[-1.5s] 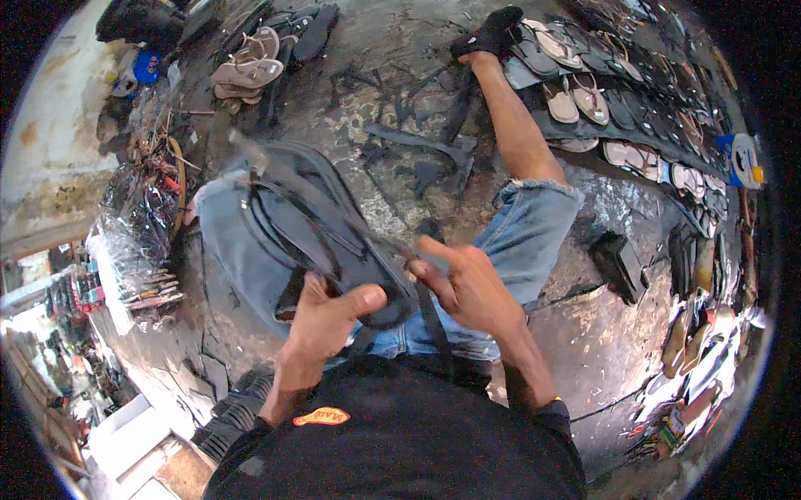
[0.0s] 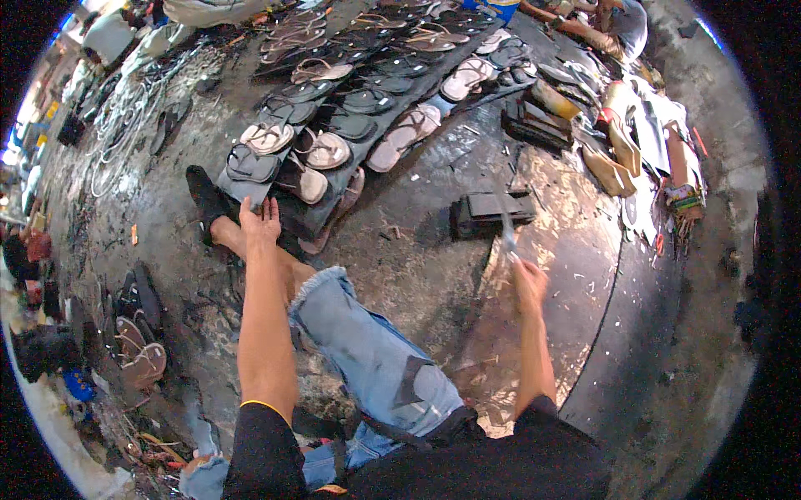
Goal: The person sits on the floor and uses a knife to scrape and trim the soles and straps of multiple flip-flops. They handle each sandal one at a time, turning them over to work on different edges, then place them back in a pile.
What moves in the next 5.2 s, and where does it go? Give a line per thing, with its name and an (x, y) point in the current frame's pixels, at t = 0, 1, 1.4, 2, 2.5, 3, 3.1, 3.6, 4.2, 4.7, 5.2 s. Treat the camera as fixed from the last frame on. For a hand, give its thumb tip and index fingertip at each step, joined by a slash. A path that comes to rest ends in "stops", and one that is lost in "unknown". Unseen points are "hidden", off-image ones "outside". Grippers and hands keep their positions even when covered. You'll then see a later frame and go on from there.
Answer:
long knife: (509, 235) (521, 198) (494, 202) (517, 244) (496, 214) (444, 291) (379, 344) (290, 365) (317, 315) (355, 252) (283, 373)
long rubber sheet with attached sandals: (307, 87) (304, 144) (297, 162) (289, 170) (276, 188) (232, 234) (227, 247) (209, 256) (266, 206) (277, 185) (231, 261)
black flip-flop with gold strap bead: (252, 166) (200, 270) (197, 286) (192, 305) (193, 323) (199, 371) (194, 372) (190, 356) (225, 347) (237, 344) (193, 394)
pale pink flip-flop: (267, 136) (230, 243) (226, 262) (218, 278) (220, 288) (214, 317) (208, 321) (199, 320) (251, 289) (258, 289) (210, 349)
black flip-flop with gold strap bead: (284, 114) (255, 213) (247, 226) (238, 242) (241, 249) (247, 254) (246, 259) (237, 267) (280, 241) (280, 244) (235, 307)
gray rubber offcut strip: hidden hidden hidden hidden hidden (217, 353) (213, 354) (204, 358) (226, 388) hidden hidden
left hand: (246, 194)/(256, 195) (225, 278)/(229, 276) (222, 279)/(198, 274) (222, 310)/(213, 306) (231, 314)/(219, 311) (246, 357)/(262, 361) (243, 362)/(263, 371) (240, 366)/(261, 379) (240, 411)/(258, 415) (281, 315)/(279, 328) (215, 375)/(222, 378)
right hand: (520, 255)/(517, 257) (519, 244)/(525, 225) (498, 235)/(498, 223) (518, 259)/(520, 258) (514, 253)/(514, 231) (432, 308)/(432, 286) (377, 359)/(377, 346) (296, 378)/(319, 378) (226, 340)/(232, 329) (354, 303)/(361, 317) (309, 404)/(323, 399)

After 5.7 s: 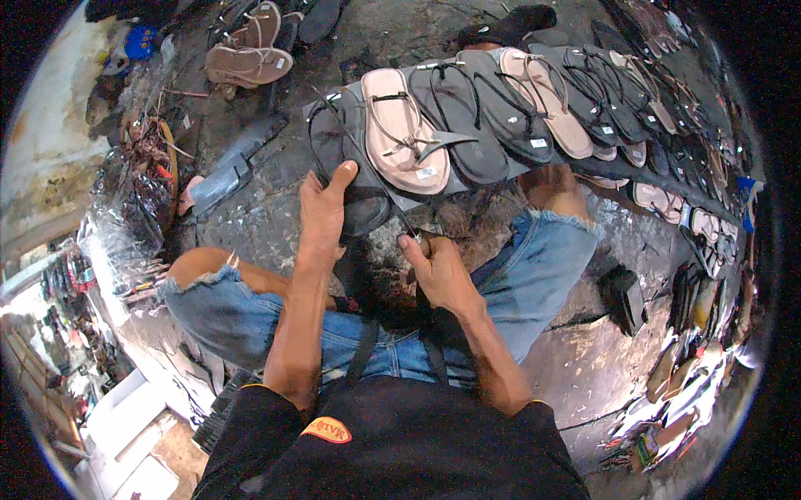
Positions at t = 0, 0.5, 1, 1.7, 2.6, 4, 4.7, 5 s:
long knife: (404, 224) (337, 89) (343, 74) (432, 111) (386, 290) (449, 285) (393, 311) (380, 281)
long rubber sheet with attached sandals: (541, 104) (541, 103) (539, 105) (573, 108) stops
black flip-flop with gold strap bead: (343, 162) (355, 168) (354, 165) (334, 210) (349, 345) (324, 211) (324, 256) (329, 257)
pale pink flip-flop: (403, 132) (399, 138) (401, 141) hidden (427, 192) stops
black flip-flop with gold strap bead: (459, 125) (459, 129) (458, 131) hidden (464, 163) stops
left hand: (349, 163)/(347, 164) (352, 168)/(358, 168) (357, 166)/(359, 163) (312, 305)/(274, 246) (334, 332)/(333, 292) (386, 301)/(386, 271) (346, 330)/(345, 316) (350, 338)/(355, 323)
right hand: (406, 241)/(419, 259) (385, 205)/(403, 199) (398, 183)/(401, 165) (338, 210)/(354, 180) (430, 351)/(445, 339) (473, 343)/(491, 336) (432, 348)/(435, 340) (425, 340)/(431, 328)

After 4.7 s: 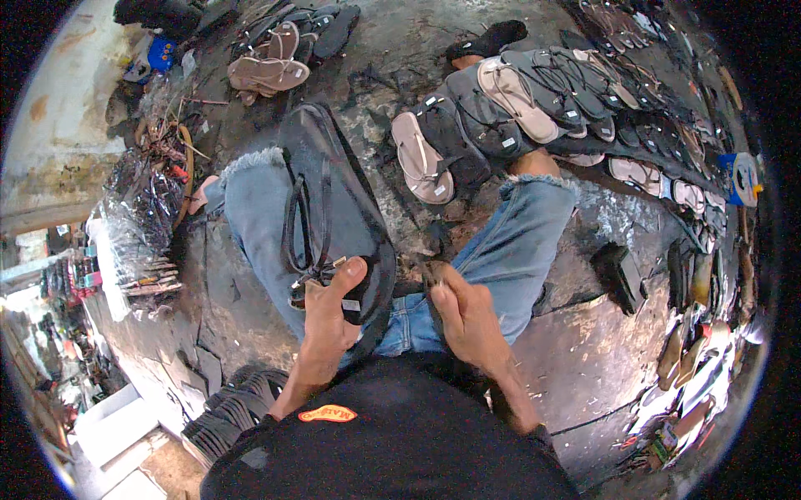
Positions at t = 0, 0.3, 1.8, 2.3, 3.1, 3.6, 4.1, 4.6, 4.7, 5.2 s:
long knife: (398, 254) (386, 234) (363, 235) (514, 254) (437, 256) (586, 219) (446, 188) (415, 109) (445, 138) (436, 206)
long rubber sheet with attached sandals: (541, 97) (541, 97) (541, 97) (541, 97) (541, 97) (534, 89) (539, 80) (542, 89) (538, 84) (525, 84)
black flip-flop with gold strap bead: (335, 219) (340, 223) (354, 316) (323, 157) (351, 218) (282, 44) stops
pale pink flip-flop: (421, 157) (421, 157) (421, 157) (421, 157) (421, 157) (414, 152) (384, 112) (399, 125) (397, 128) (368, 121)
black flip-flop with gold strap bead: (452, 141) (452, 141) (452, 141) (452, 141) (452, 141) (448, 136) (442, 95) (441, 102) (442, 113) (418, 113)
left hand: (355, 261)/(354, 255) (357, 279)/(362, 271) (365, 256)/(356, 233) (348, 172)/(356, 157) (392, 264)/(373, 228) (440, 169)/(403, 175) (403, 112)/(386, 129) (421, 133)/(388, 139) (420, 135)/(387, 141) (386, 125)/(374, 130)
right hand: (436, 286)/(439, 286) (429, 288)/(434, 281) (430, 256)/(446, 253) (520, 261)/(502, 249) (471, 253)/(463, 257) (572, 248)/(549, 248) (448, 218)/(453, 236) (451, 147)/(456, 135) (457, 177)/(465, 166) (432, 229)/(440, 237)

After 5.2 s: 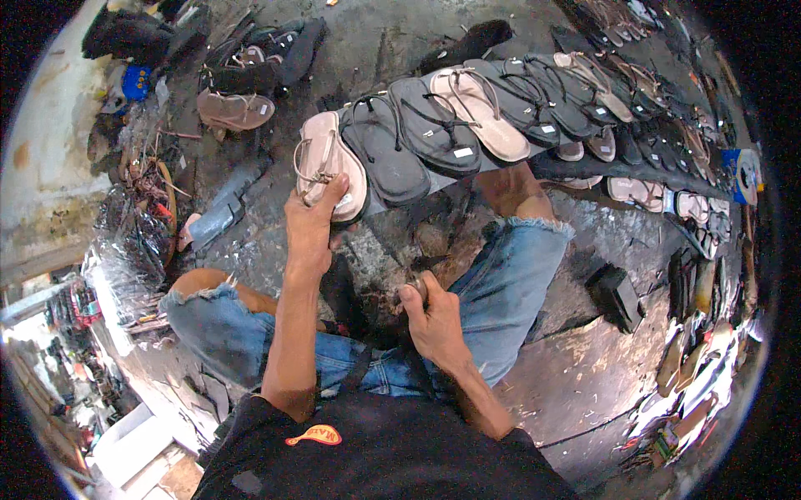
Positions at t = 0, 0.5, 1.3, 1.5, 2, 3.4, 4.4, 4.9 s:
long knife: (408, 260) (400, 219) (335, 182) (365, 125) (433, 342) (403, 305) (368, 286) (327, 200)
long rubber sheet with attached sandals: (507, 107) (510, 108) (519, 119) stops
pale pink flip-flop: (330, 165) (341, 174) (273, 252) (281, 266) (298, 397) (250, 279) (265, 284) (274, 284)
black flip-flop with gold strap bead: (384, 150) (395, 154) (414, 189) stops
left hand: (345, 177)/(336, 178) (351, 195)/(351, 194) (268, 329)/(290, 297) (315, 345)/(284, 297) (267, 315)/(292, 298) (266, 285)/(278, 261) (282, 330)/(289, 301) (283, 323)/(298, 313)
right hand: (404, 288)/(415, 290) (397, 224)/(408, 228) (317, 197)/(335, 206) (303, 195)/(307, 211) (421, 354)/(419, 334) (441, 368)/(440, 353) (367, 297)/(372, 295) (325, 210)/(344, 215)

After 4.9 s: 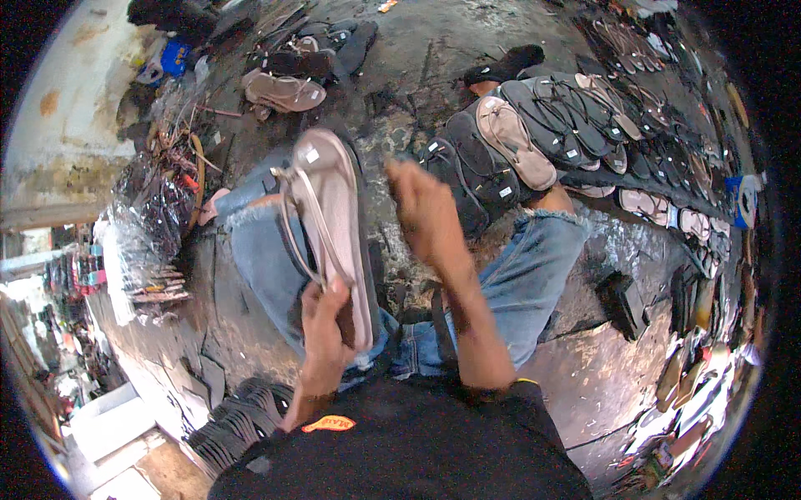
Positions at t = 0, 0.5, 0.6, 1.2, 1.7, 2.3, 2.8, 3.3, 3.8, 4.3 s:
long knife: (390, 169) (437, 189) (469, 258) (404, 287) (423, 297) (444, 310) (394, 233) (625, 214) (444, 231) (440, 226)
long rubber sheet with attached sandals: (548, 129) (548, 129) (548, 129) (548, 129) (548, 129) (548, 129) (548, 129) (555, 132) (532, 114) (533, 124)
pale pink flip-flop: (330, 237) (357, 279) (357, 309) (377, 332) (397, 323) (336, 229) (362, 261) (310, 62) stops
black flip-flop with gold strap bead: (456, 185) (456, 185) (456, 185) (456, 185) (456, 185) (456, 185) (456, 185) (460, 186) (370, 157) (386, 167)
left hand: (330, 279)/(343, 274) (322, 224)/(337, 207) (317, 243)/(334, 231) (371, 284)/(373, 275) (376, 275)/(380, 257) (357, 261)/(363, 239) (395, 324)/(382, 298) (470, 185)/(454, 195) (381, 155)/(378, 171) (396, 167)/(394, 171)
right hand: (390, 175)/(400, 187) (427, 263)/(425, 248) (462, 312)/(454, 301) (451, 324)/(464, 319) (399, 210)/(401, 222) (469, 368)/(472, 360) (444, 279)/(445, 285) (582, 284)/(562, 285) (453, 271)/(456, 286) (436, 230)/(450, 251)

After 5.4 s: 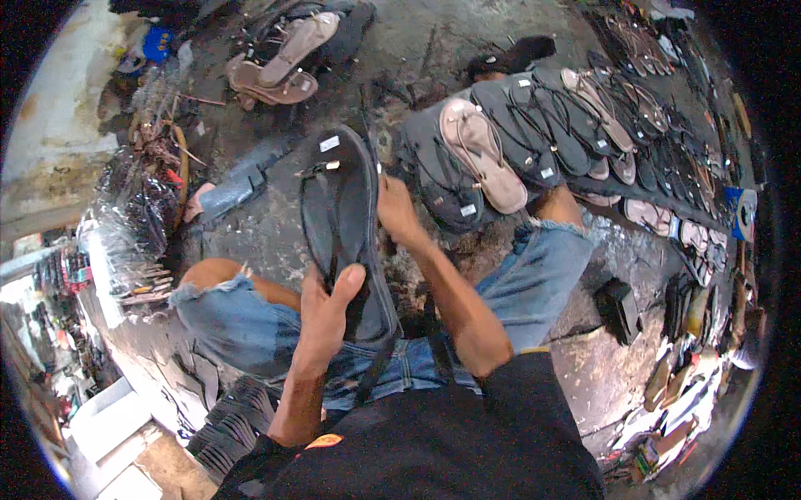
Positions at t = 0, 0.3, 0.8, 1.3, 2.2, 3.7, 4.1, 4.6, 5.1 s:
long knife: (373, 150) (492, 134) (433, 359) (389, 269) (456, 305) (409, 265) (439, 317) (374, 257) (389, 119)
black flip-flop with gold strap bead: (347, 231) (395, 315) (380, 432) (380, 362) (446, 355) (353, 281) (334, 294) (338, 285) (352, 277)
left hand: (362, 261)/(351, 244) (352, 280)/(331, 239) (344, 317)/(352, 290) (386, 318)/(378, 289) (405, 272)/(402, 249) (372, 309)/(365, 292) (347, 319)/(349, 313) (359, 336)/(365, 321) (377, 345)/(348, 304)
right hand: (373, 171)/(370, 186) (396, 223)/(405, 199) (466, 411)/(468, 400) (444, 310)/(461, 307) (477, 370)/(480, 361) (442, 312)/(448, 298) (446, 343)/(446, 334) (409, 300)/(417, 293) (385, 164)/(381, 170)

